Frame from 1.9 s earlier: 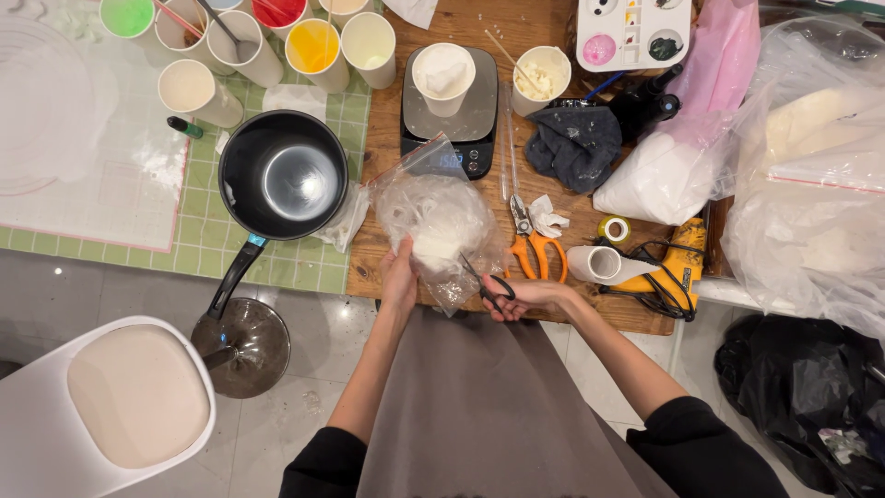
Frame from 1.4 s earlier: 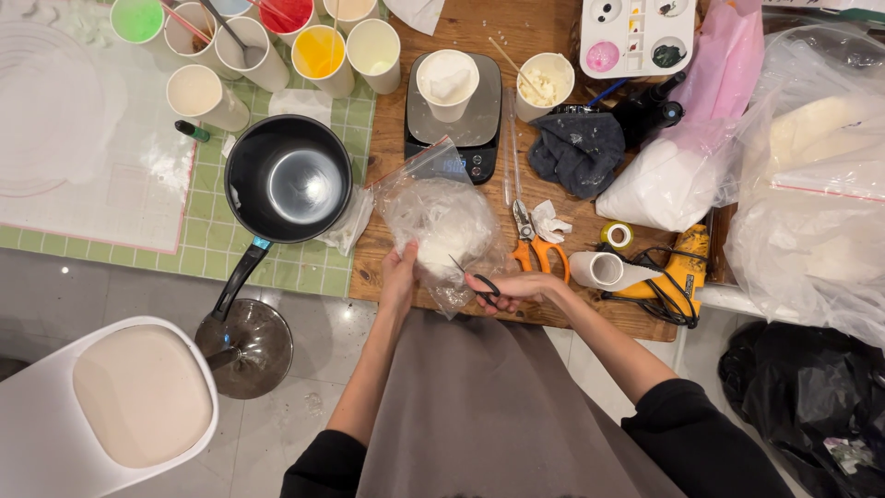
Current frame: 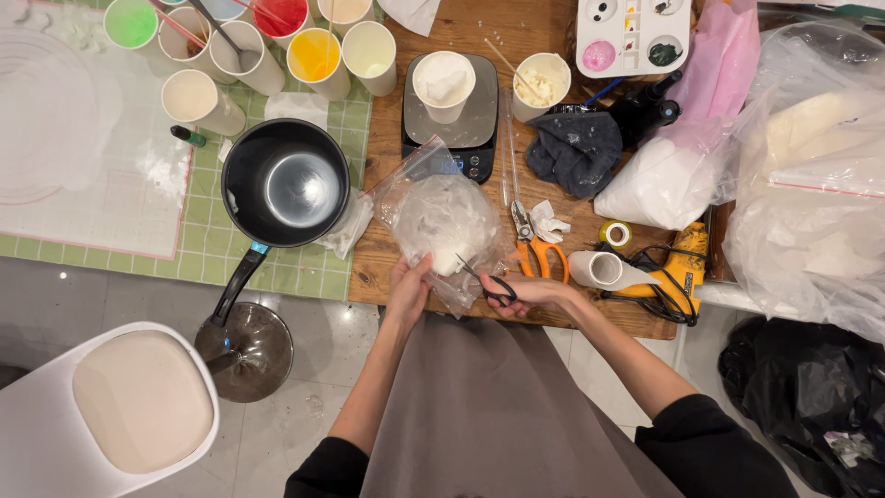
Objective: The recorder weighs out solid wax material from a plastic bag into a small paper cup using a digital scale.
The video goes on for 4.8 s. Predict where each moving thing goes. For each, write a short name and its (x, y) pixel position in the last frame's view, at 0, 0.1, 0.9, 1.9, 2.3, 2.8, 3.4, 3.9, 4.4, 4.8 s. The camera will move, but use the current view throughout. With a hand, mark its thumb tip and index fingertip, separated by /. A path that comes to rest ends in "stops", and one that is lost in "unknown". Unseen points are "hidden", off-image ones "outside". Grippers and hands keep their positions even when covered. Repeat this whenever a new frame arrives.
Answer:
black-handled scissors: (485, 281) (487, 284) (481, 274) (479, 273) (476, 265) (481, 267) (474, 266) (474, 269) stops
large white wax lump: (447, 257) (447, 259) (454, 259) (448, 259) (464, 253) stops
small white wax slab: hidden hidden hidden hidden (447, 261) (449, 258) (445, 264) (431, 259) (431, 254) (419, 249)
left hand: (427, 254)/(428, 243) (426, 253)/(427, 243) (435, 258)/(436, 246) (429, 253)/(436, 241) (432, 256)/(444, 248) (404, 276)/(396, 253) (450, 285)/(441, 259) (435, 263)/(419, 256) (437, 266)/(421, 248) (427, 259)/(408, 246)
right hand: (482, 275)/(502, 305) (484, 275)/(502, 307) (473, 271)/(498, 300) (463, 265)/(488, 291) (472, 251)/(485, 288) (465, 270)/(488, 287) (461, 268)/(487, 285) (461, 275)/(489, 291) (461, 278)/(490, 294) (465, 267)/(492, 294)

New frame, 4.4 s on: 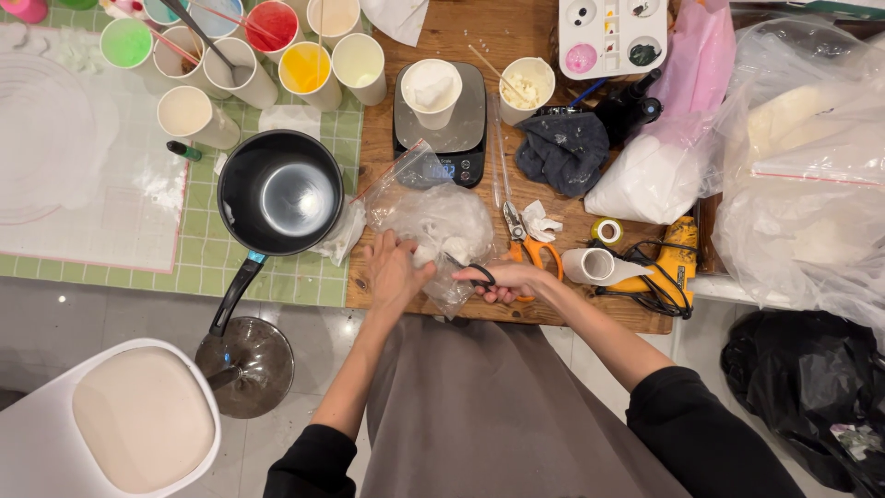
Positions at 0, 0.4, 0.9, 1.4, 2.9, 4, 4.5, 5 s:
black-handled scissors: (470, 270) (472, 271) (487, 281) (480, 285) (482, 270) (494, 256) (508, 285) (520, 247)
small white wax slab: (425, 255) (412, 249) (378, 183) (411, 55) (423, 78) stops
left hand: (431, 266)/(415, 249) (421, 259)/(402, 247) (382, 199)/(366, 184) (423, 65)/(397, 59) (429, 98)/(419, 70) (436, 237)/(444, 228) (425, 245)/(424, 236) (435, 242)/(447, 217)
right hand: (455, 276)/(485, 291) (458, 265)/(487, 292) (470, 287)/(505, 299) (468, 306)/(495, 306) (471, 288)/(491, 300) (484, 271)/(498, 286) (490, 297)/(526, 304) (501, 267)/(511, 274)

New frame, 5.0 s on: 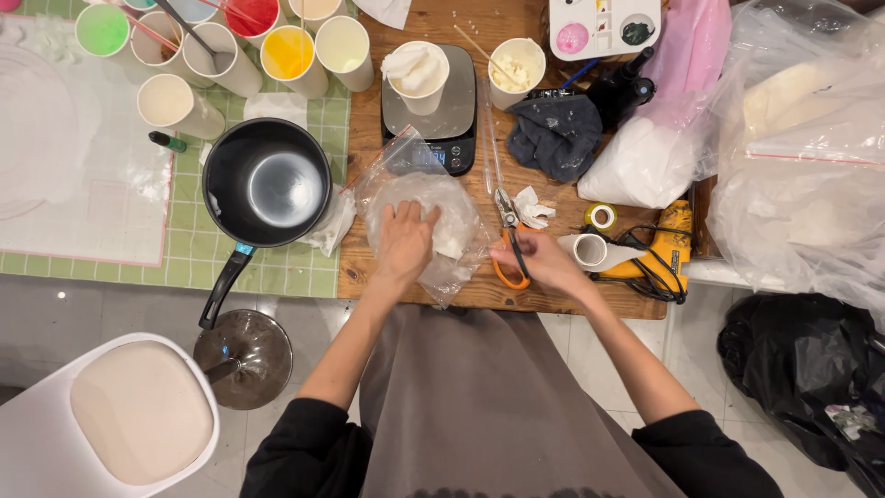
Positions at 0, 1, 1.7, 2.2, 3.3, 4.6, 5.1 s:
black-handled scissors: (512, 239) (501, 189) (476, 219) (475, 181) (486, 256) (505, 251) (506, 247)
large white wax lump: (448, 241) (448, 241) (448, 241) (448, 241) (446, 228) (464, 253) (466, 250)
left hand: (426, 235)/(437, 210) (374, 239)/(376, 237) (409, 238)/(413, 218) (425, 241)/(415, 205) (425, 240)/(429, 208) (432, 248)/(432, 243) (463, 274)/(455, 248)
right hand: (492, 260)/(503, 267) (486, 207)/(494, 192) (456, 223)/(465, 211) (470, 203)/(475, 174) (483, 282)/(504, 257) (515, 281)/(518, 224) (515, 282)/(519, 219)

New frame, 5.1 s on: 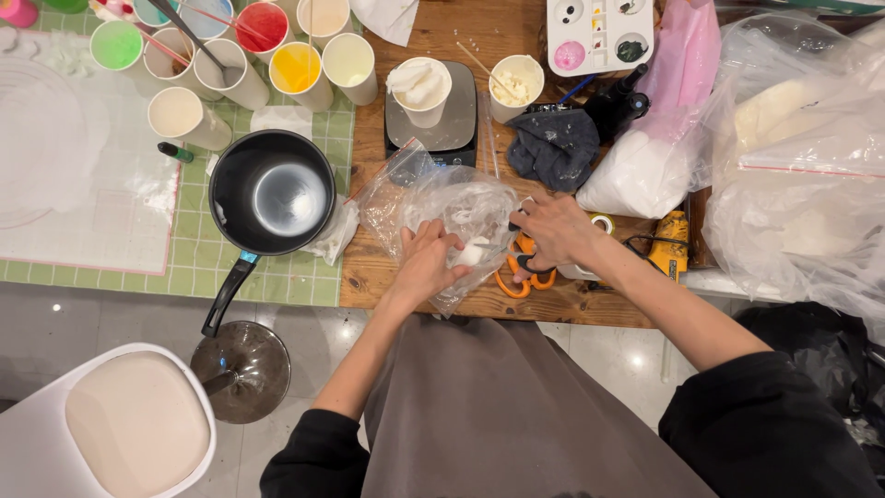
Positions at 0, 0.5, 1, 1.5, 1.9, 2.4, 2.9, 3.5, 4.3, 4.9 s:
black-handled scissors: (509, 249) (509, 239) (506, 242) (512, 239) (505, 249) (502, 259) (506, 261) (490, 268) (490, 264) (510, 249)
left hand: (468, 275)/(459, 250) (464, 266)/(456, 247) (462, 263)/(455, 247) (453, 262)/(450, 246) (460, 267)/(445, 247) (461, 264)/(449, 247) (462, 269)/(451, 249) (458, 263)/(446, 248) (452, 268)/(444, 246) (466, 256)/(458, 232)
right hand: (518, 283)/(522, 221) (527, 268)/(515, 205) (508, 273)/(513, 213) (528, 247)/(532, 223) (517, 254)/(525, 237) (505, 294)/(535, 240) (508, 298)/(521, 228) (476, 297)/(514, 239) (478, 284)/(517, 260) (493, 275)/(537, 256)

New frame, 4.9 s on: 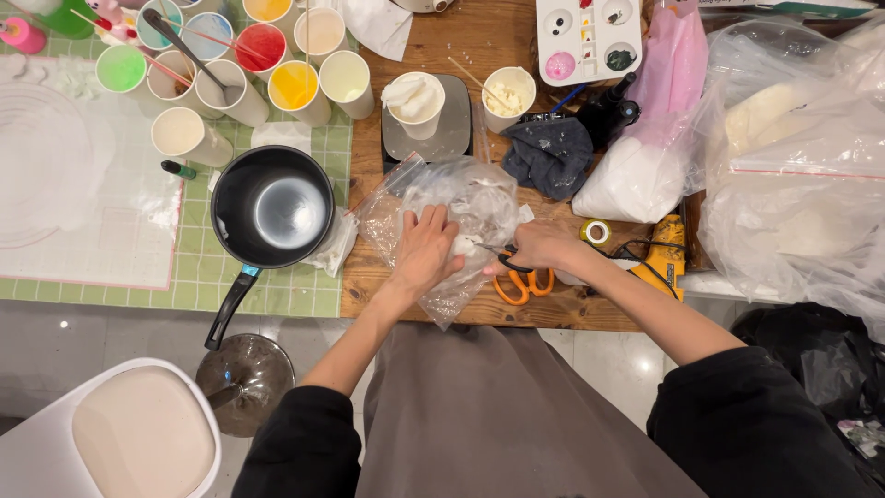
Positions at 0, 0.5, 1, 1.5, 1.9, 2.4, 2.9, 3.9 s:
black-handled scissors: (503, 255) (503, 255) (480, 256) (464, 251) (464, 247) (456, 229) (456, 244) (470, 288)
clear plastic zip bag: (442, 231) (436, 231) (438, 230) (435, 232) (432, 234) (426, 228) stops
large white wax lump: (463, 248) (454, 254) (456, 262) (453, 264) (450, 259) (450, 244) (426, 240) (440, 242)
left hand: (460, 262)/(451, 238) (441, 270)/(437, 247) (442, 276)/(441, 255) (438, 276)/(434, 258) (436, 269)/(424, 255) (439, 258)/(435, 236) (418, 250)/(406, 235) (424, 248)/(413, 237)
right hand: (487, 279)/(531, 260) (497, 286)/(515, 219) (498, 290)/(500, 228) (476, 239)/(486, 232) (480, 242)/(488, 238) (479, 226)/(489, 212) (434, 262)/(481, 257) (451, 288)/(491, 310)

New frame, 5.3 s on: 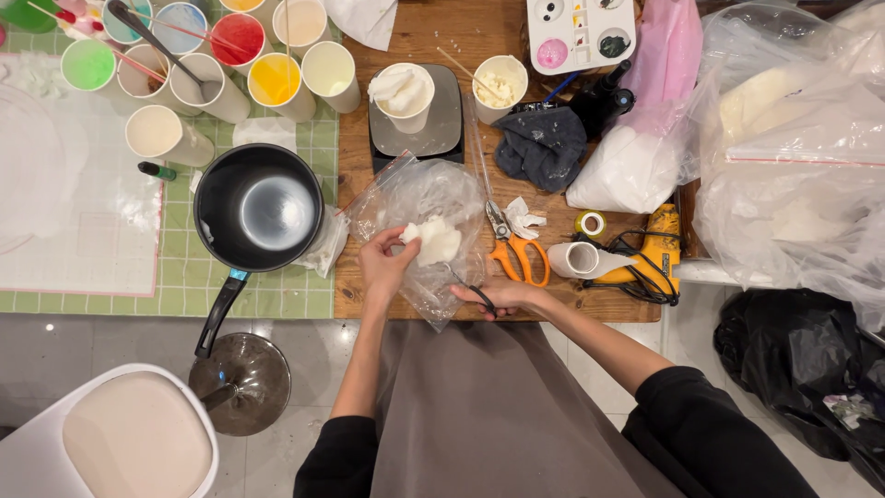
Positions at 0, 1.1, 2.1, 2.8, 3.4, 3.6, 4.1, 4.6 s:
large white wax lump: (436, 239) (436, 245) (442, 241) (447, 246) (455, 253) (447, 250) (454, 256) (451, 256)
left hand: (418, 241)/(407, 228) (419, 246)/(407, 232) (417, 240)/(419, 238) (423, 248)/(424, 244) (427, 254)/(432, 255) (422, 251)/(426, 254) (432, 261)/(434, 258) (429, 263)/(431, 260)
right hand: (453, 290)/(488, 312) (452, 291)/(477, 323) (453, 285)/(459, 322) (451, 282)/(470, 309) (462, 273)/(465, 319) (465, 282)/(478, 317) (458, 276)/(482, 311) (454, 282)/(480, 310)

